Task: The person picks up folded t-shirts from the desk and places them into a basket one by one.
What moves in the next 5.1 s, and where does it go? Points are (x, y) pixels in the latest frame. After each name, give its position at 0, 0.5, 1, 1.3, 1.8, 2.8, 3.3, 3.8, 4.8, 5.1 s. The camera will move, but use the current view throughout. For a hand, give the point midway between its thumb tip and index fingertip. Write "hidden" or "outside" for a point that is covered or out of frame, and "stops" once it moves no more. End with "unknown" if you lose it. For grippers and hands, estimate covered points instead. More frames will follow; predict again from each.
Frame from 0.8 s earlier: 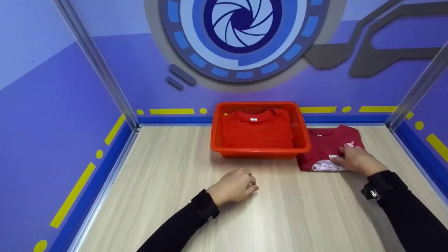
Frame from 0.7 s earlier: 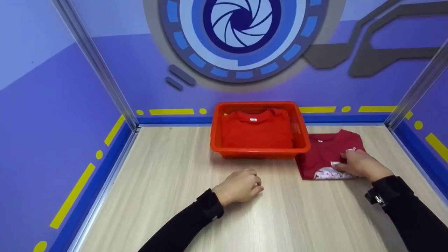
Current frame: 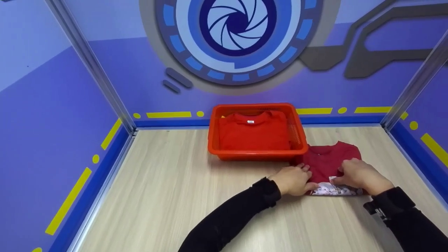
dark red printed t-shirt: (329, 170) (325, 183) (303, 188) (280, 191) (268, 191) (265, 194) (266, 194) (266, 193) (264, 161) (263, 157)
left hand: (318, 182) (312, 201) (289, 204) (264, 202) (247, 187) (239, 175) (240, 174) (239, 174) (231, 155) (229, 145)
right hand: (339, 186) (338, 196) (317, 199) (297, 200) (287, 180) (288, 173) (289, 173) (292, 174) (302, 153) (299, 139)

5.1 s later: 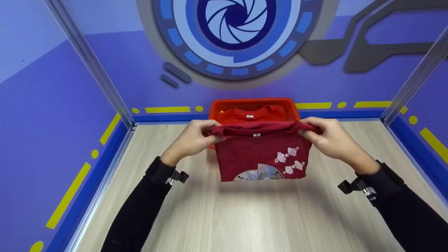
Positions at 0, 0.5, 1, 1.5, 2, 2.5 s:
dark red printed t-shirt: (262, 152) (257, 135) (255, 132) (255, 128) (254, 126) hidden
left hand: (227, 140) (228, 121) (229, 122) (229, 120) (229, 112) unknown
right hand: (298, 134) (287, 115) (280, 117) (281, 116) (281, 110) unknown

